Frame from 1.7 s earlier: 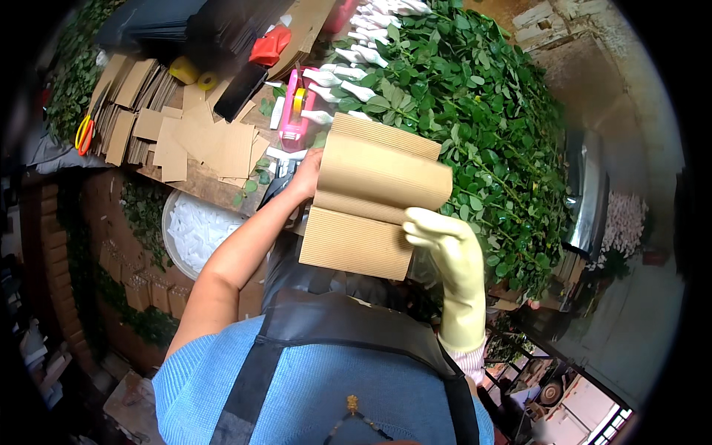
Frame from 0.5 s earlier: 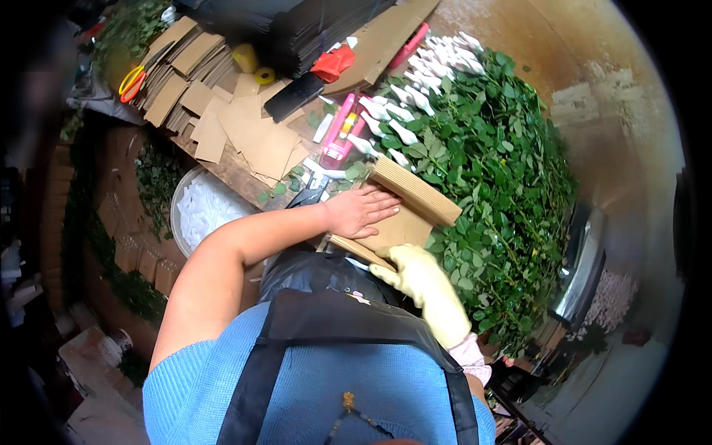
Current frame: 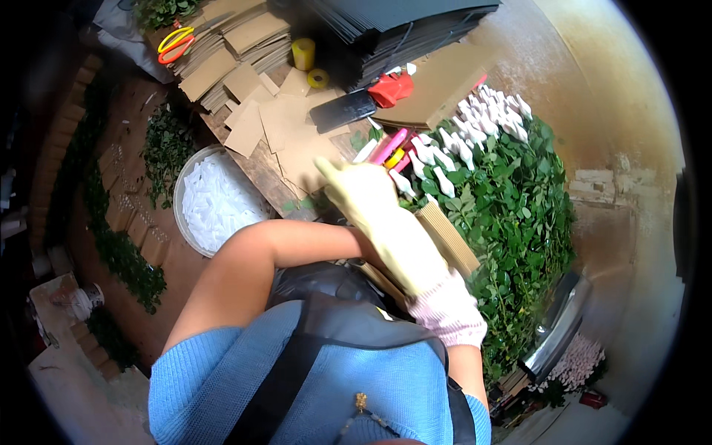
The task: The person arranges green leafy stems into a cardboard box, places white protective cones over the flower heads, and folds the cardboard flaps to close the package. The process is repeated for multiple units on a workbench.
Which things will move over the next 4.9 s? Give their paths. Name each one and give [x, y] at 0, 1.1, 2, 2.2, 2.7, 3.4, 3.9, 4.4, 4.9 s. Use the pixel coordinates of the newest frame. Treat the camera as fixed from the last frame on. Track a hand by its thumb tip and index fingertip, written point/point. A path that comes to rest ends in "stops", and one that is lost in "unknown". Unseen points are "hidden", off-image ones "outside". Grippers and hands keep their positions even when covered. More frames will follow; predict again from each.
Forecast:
corrugated cardboard sheet: [432, 247] [415, 255] [425, 254] stops
small flat cardboard rectangle: [305, 165] [397, 250] [436, 274] stops
left hand: [399, 260]/[419, 239] [383, 244]/[402, 234] [377, 261]/[390, 248] [371, 263]/[387, 248] [359, 267]/[376, 251] [362, 264]/[381, 252] [367, 263]/[383, 253] [362, 265]/[381, 252] [370, 261]/[386, 248]
right hand: [328, 189]/[326, 178] [407, 249]/[400, 260] [509, 214]/[522, 205] [478, 220]/[484, 216] [542, 184]/[542, 174] [493, 239]/[491, 231] [530, 190]/[530, 188] [524, 227]/[535, 205] [498, 244]/[508, 222]

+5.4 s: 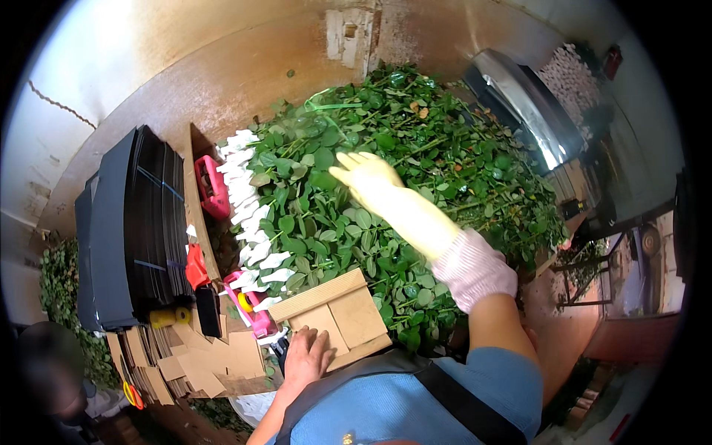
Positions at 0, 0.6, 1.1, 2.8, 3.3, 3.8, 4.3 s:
leafy rose stem with white cone: [350, 187] [364, 285] [406, 333] [394, 325] stops
green plastic ribbon: [320, 107] [320, 107] [320, 107] [518, 164] hidden hidden hidden
leafy rose stem with white cone: hidden hidden hidden hidden hidden [332, 143] [294, 182]
right hand: [355, 188]/[343, 173] [434, 227]/[401, 212] [433, 304]/[417, 290] [584, 212]/[586, 198] [542, 294]/[543, 300] [343, 151]/[332, 143] [319, 161]/[337, 162]

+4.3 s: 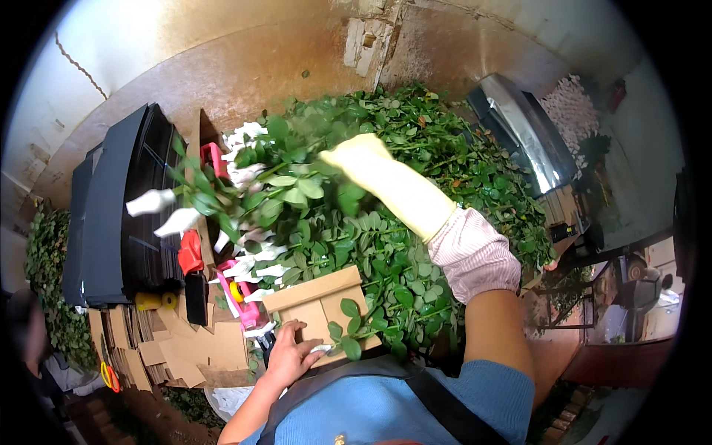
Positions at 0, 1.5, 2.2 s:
leafy rose stem with white cone: [298, 178] [381, 323] [381, 323]
leafy rose stem with white cone: [273, 170] [296, 220] [356, 308]
left hand: [322, 356]/[320, 343] [319, 347]/[317, 332] [299, 339]/[289, 315]
right hand: [326, 160]/[342, 164] [314, 178]/[308, 173] [390, 296]/[394, 294]

